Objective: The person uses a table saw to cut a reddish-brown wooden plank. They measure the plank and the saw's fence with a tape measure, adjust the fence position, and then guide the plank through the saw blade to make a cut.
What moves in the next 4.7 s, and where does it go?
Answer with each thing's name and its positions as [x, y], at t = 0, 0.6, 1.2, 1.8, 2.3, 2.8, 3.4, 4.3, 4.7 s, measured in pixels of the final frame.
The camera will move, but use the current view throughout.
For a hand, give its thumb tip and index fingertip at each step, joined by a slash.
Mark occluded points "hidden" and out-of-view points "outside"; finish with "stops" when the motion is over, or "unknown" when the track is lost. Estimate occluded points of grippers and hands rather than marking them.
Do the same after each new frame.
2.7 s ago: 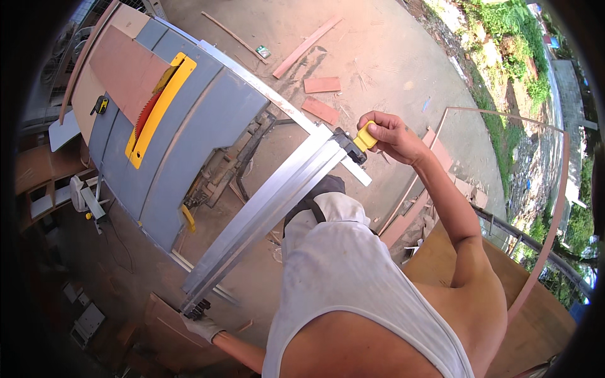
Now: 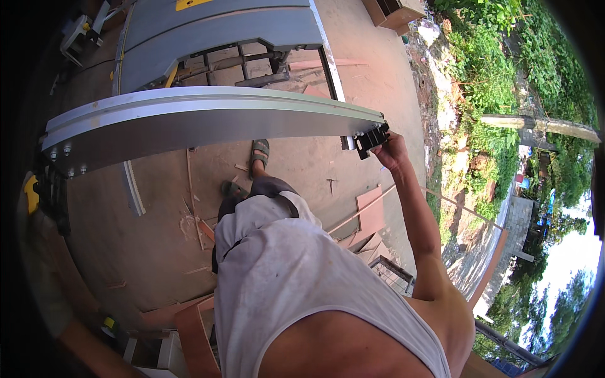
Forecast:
aluminum saw fence with yellow latches: [222, 115] [222, 113] [227, 129] [220, 138] [226, 127] [232, 157] [232, 151] [242, 162] [245, 167]
right hand: [382, 131]/[373, 126] [384, 117]/[372, 117] [381, 115]/[370, 119] [384, 110]/[373, 118] [400, 88]/[392, 98] [393, 131]/[384, 134] [389, 130]/[381, 131] [384, 131]/[377, 133] [376, 143]/[370, 144]

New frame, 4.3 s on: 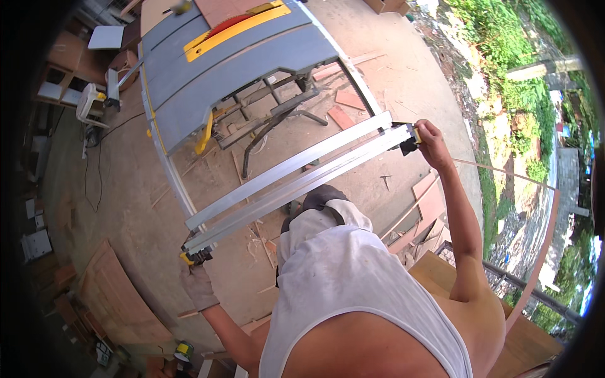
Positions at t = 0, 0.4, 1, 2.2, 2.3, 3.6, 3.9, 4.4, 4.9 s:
aluminum saw fence with yellow latches: [298, 184] [301, 188] [282, 212] [294, 218] [296, 218] [333, 193] [339, 183] [336, 189] [330, 189]
left hand: [179, 260]/[185, 247] [168, 250]/[177, 241] [167, 259]/[174, 258] [170, 263]/[177, 259] [172, 263]/[178, 259] [201, 251]/[210, 247] [205, 250]/[209, 249] [207, 248]/[217, 247] [207, 248]/[211, 247]
right hand: [420, 123]/[414, 127] [416, 137]/[411, 139] [402, 146]/[401, 143] [402, 147]/[397, 157] [404, 147]/[398, 157] [448, 134]/[446, 127] [446, 118]/[444, 113] [439, 126]/[437, 122] [440, 137]/[435, 121]

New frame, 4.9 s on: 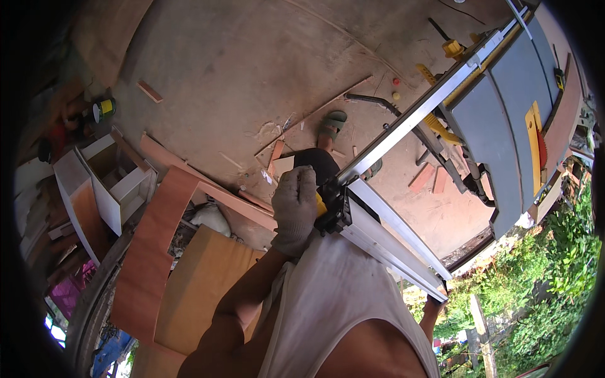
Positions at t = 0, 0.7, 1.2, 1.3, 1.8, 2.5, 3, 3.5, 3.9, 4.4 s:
aluminum saw fence with yellow latches: [397, 250] [388, 250] [385, 243] [387, 239] [384, 211] [392, 228] [375, 206] [389, 217] [391, 218] [412, 217]
left hand: [308, 173]/[306, 168] [304, 203]/[299, 174] [278, 155]/[270, 137] [284, 148]/[275, 130] [283, 115]/[279, 97] [243, 124]/[246, 110] [233, 112]/[238, 101] [261, 155]/[259, 124] [302, 162]/[297, 148] [303, 173]/[297, 145]
right hand: [433, 290]/[443, 284] [445, 301]/[444, 299] [425, 291]/[430, 284] [424, 287]/[431, 278] [410, 266]/[424, 260] [428, 285]/[442, 283] [434, 258]/[418, 251] [435, 259]/[422, 254] [436, 258]/[428, 253] outside

